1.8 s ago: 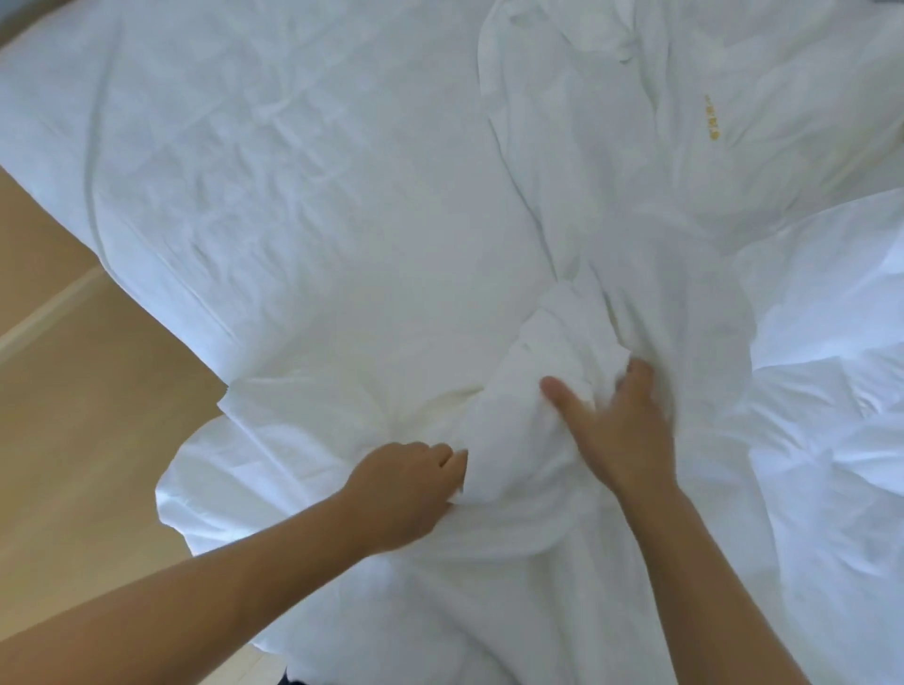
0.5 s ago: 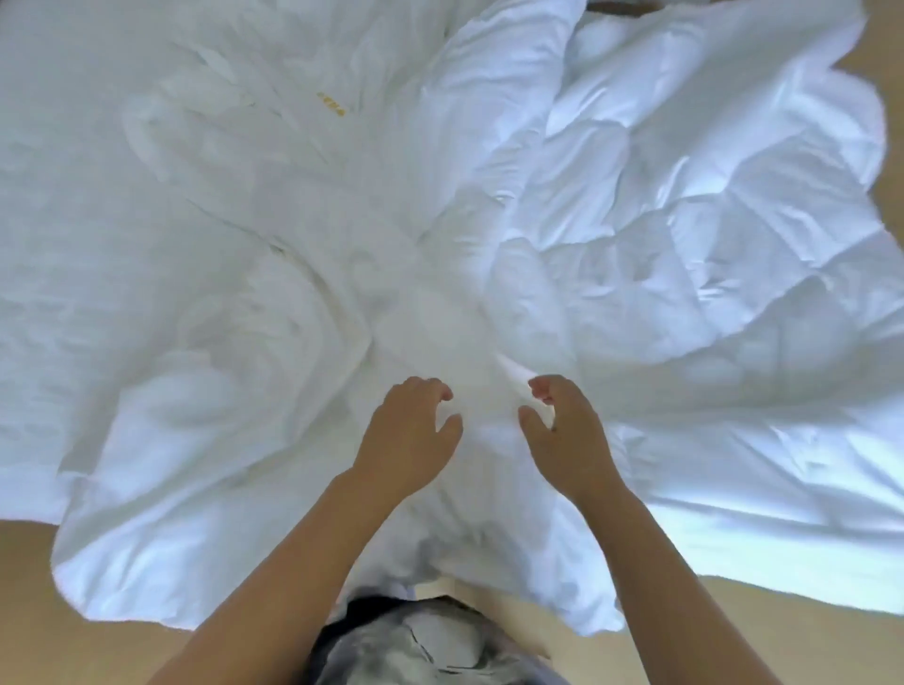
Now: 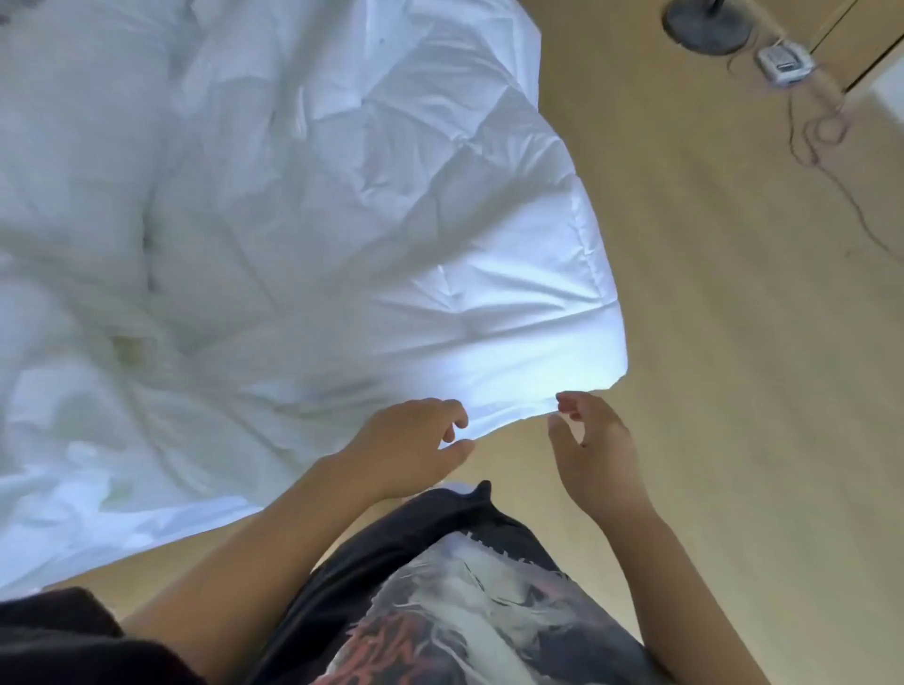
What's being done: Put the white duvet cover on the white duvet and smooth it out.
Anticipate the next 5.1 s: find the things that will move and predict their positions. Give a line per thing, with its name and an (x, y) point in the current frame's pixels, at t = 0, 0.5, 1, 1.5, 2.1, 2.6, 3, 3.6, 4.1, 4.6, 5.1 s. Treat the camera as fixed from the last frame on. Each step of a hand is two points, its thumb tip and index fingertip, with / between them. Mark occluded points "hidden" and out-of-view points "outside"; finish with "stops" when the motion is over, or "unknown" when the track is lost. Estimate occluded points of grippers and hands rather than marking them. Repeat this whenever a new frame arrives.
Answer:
white duvet cover: (64, 325) (64, 325) (64, 325) (64, 325) (64, 325) (64, 325) (64, 325) (64, 325) (64, 325) (46, 253) (43, 227)
left hand: (477, 433)/(472, 419) (739, 232)/(714, 233) (744, 71)/(726, 82) outside outside outside outside outside (2, 19)/(17, 44) outside/(13, 78) outside/(13, 101)
right hand: (552, 412)/(552, 390) (807, 257)/(790, 243) (796, 29)/(774, 31) outside outside outside outside outside outside outside outside

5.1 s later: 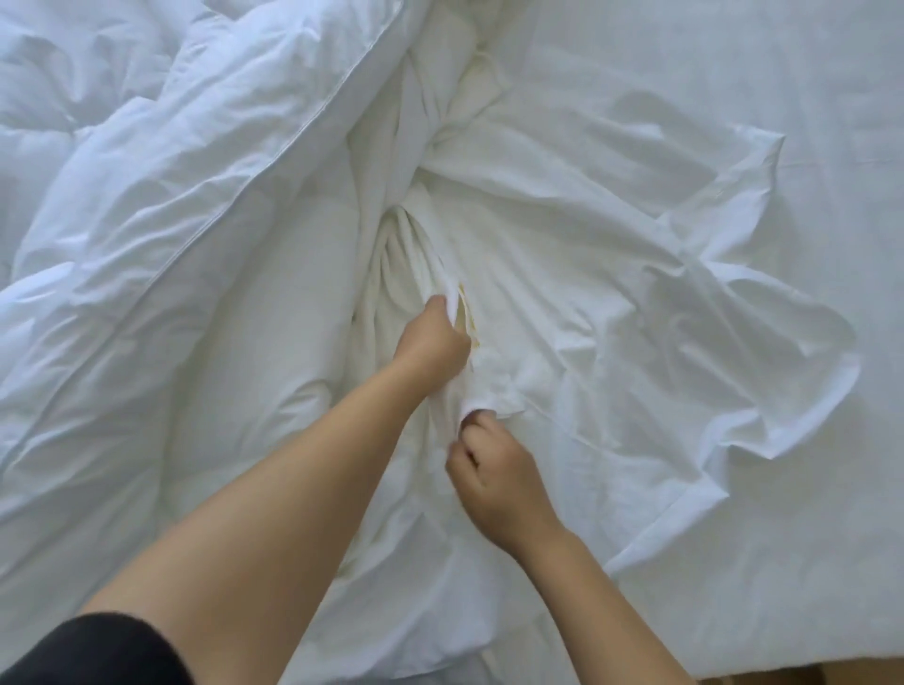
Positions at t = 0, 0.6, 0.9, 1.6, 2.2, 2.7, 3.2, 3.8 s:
white duvet cover: (537, 311) (516, 315) (516, 297) (467, 225) (470, 185) (468, 200) (521, 254) (610, 180)
left hand: (451, 329)/(443, 313) (438, 392)/(433, 393) (432, 277)/(436, 281) (382, 317)/(366, 333) (373, 133)/(384, 147) (377, 220)/(370, 205) (487, 330)/(452, 256) (563, 293)/(536, 195)
right hand: (451, 438)/(462, 464) (470, 342)/(458, 358) (437, 402)/(422, 367) (442, 198)/(426, 217) (423, 165)/(435, 192) (397, 252)/(384, 256) (554, 333)/(596, 342) (856, 183)/(853, 188)

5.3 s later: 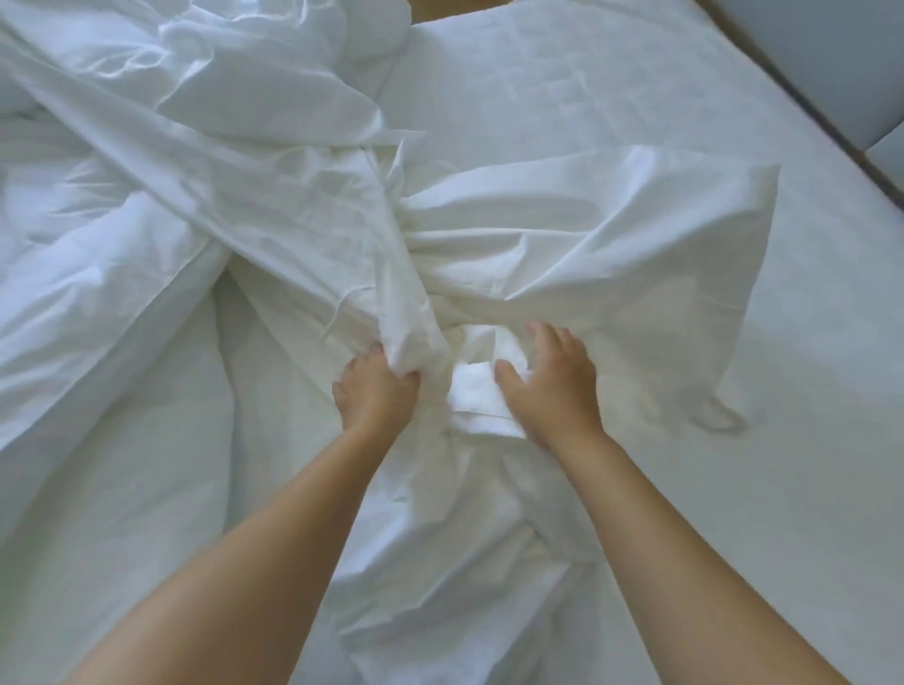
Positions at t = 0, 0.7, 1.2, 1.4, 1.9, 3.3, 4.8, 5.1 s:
white duvet cover: (424, 297) (263, 312) (156, 337) (121, 345) (21, 359) (42, 381) (22, 426) (10, 434)
left hand: (410, 366)/(378, 345) (138, 406)/(145, 396) (50, 497)/(115, 482) (23, 539)/(96, 486) (36, 498)/(83, 481) outside/(53, 522) outside outside/(4, 574)
right hand: (498, 361)/(528, 323) (241, 439)/(252, 435) (75, 408)/(104, 444) (144, 354)/(144, 348) outside/(0, 496) outside/(129, 522) outside outside

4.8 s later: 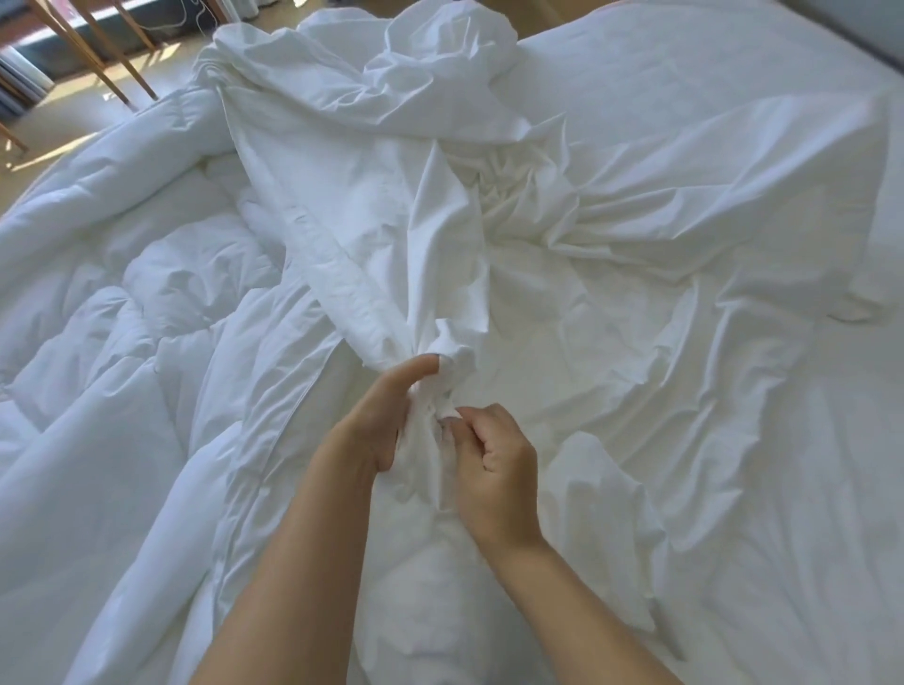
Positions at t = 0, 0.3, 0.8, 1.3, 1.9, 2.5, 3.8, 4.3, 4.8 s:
white duvet cover: (487, 268) (485, 271) (492, 280) (485, 280) (479, 278) (474, 288) (466, 281) (462, 290) (468, 282)
left hand: (451, 367)/(462, 386) (435, 387)/(461, 369) (463, 352)/(475, 377) (434, 382)/(460, 377) (443, 383)/(427, 402) (456, 389)/(449, 408) (435, 391)/(451, 390) (466, 372)/(476, 384) (424, 384)/(450, 361)
right hand: (454, 413)/(445, 428) (452, 406)/(460, 393) (422, 417)/(423, 448) (421, 364)/(436, 377) (403, 417)/(400, 444) (423, 465)/(409, 438) (388, 332)/(387, 362) (473, 388)/(469, 409) (498, 369)/(502, 342)

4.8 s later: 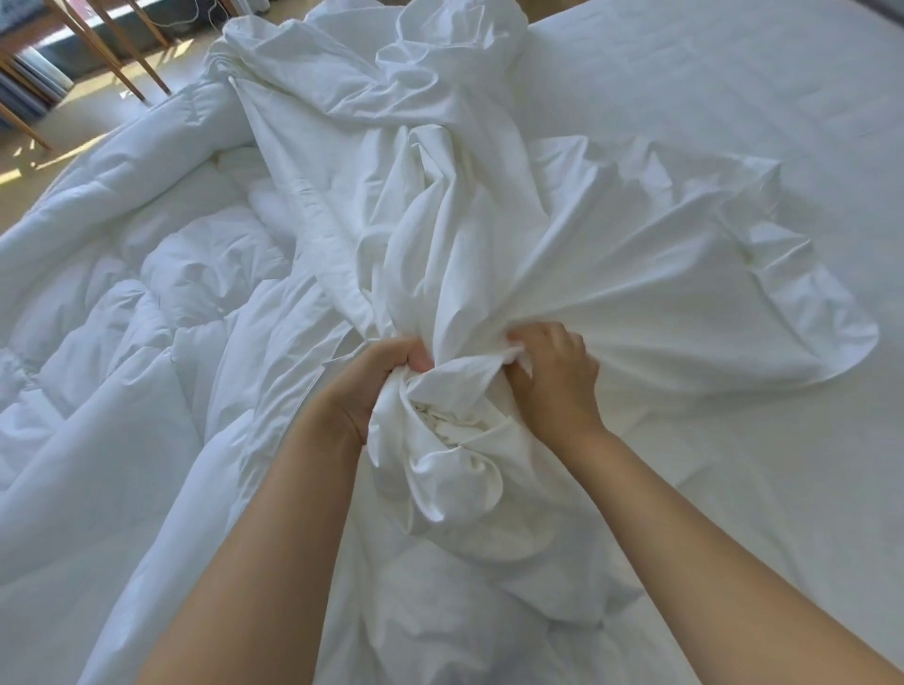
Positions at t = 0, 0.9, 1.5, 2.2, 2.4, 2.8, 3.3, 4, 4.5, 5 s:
white duvet cover: (473, 268) (465, 273) (468, 265) (463, 254) (462, 254) (455, 255) (452, 264) (465, 273) (471, 267) (461, 284)
left hand: (428, 370)/(455, 347) (434, 389)/(458, 372) (454, 357)/(474, 358) (431, 342)/(454, 317) (409, 345)/(423, 358) (449, 331)/(456, 338) (414, 379)/(437, 349) (449, 396)/(454, 375) (480, 359)/(460, 389) (455, 410)/(478, 386)
right hand: (504, 356)/(508, 329) (448, 390)/(453, 380) (503, 272)/(506, 313) (450, 369)/(457, 327) (459, 365)/(485, 290) (482, 290)/(481, 315) (496, 363)/(485, 348) (484, 371)/(475, 350) (429, 322)/(407, 322) (554, 290)/(540, 300)

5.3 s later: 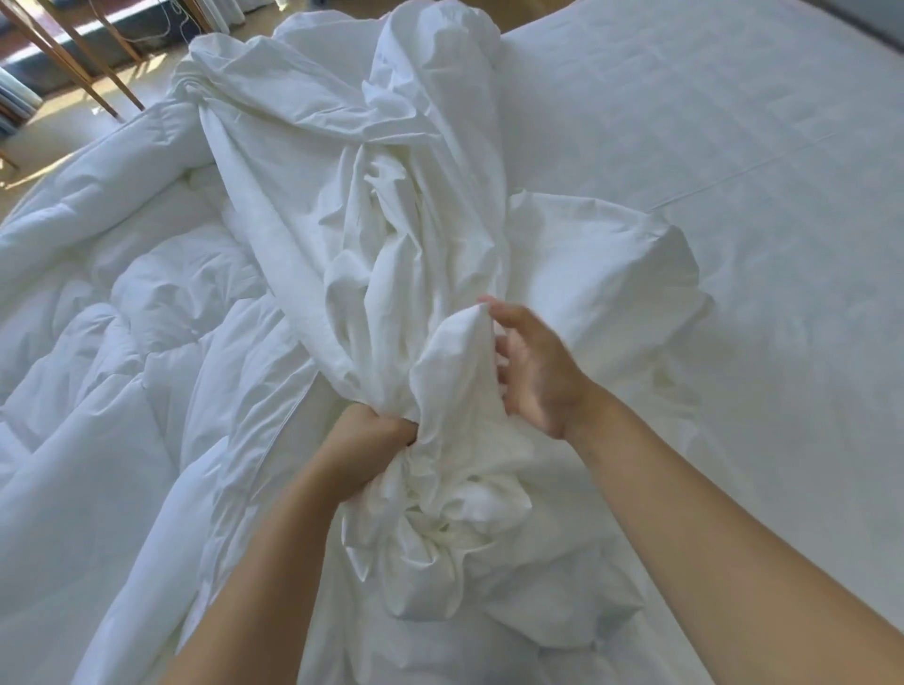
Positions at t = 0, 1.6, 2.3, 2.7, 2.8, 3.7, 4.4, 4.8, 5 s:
white duvet cover: (431, 304) (466, 309) (520, 305) (543, 297) (549, 298) (527, 287) (514, 312) (540, 321) (548, 327)
left hand: (422, 439)/(436, 413) (487, 392)/(476, 394) (526, 366)/(533, 368) (558, 351)/(581, 361) (573, 341)/(583, 363) (563, 401)/(576, 394) (544, 406)/(531, 386) (546, 406)/(535, 392) (550, 406)/(539, 392)
right hand: (471, 311)/(446, 317) (527, 401)/(520, 383) (559, 380)/(548, 365) (556, 364)/(542, 350) (545, 385)/(533, 357) (517, 305)/(513, 270) (612, 408)/(641, 378) (772, 432)/(766, 424) (731, 403)/(763, 388)

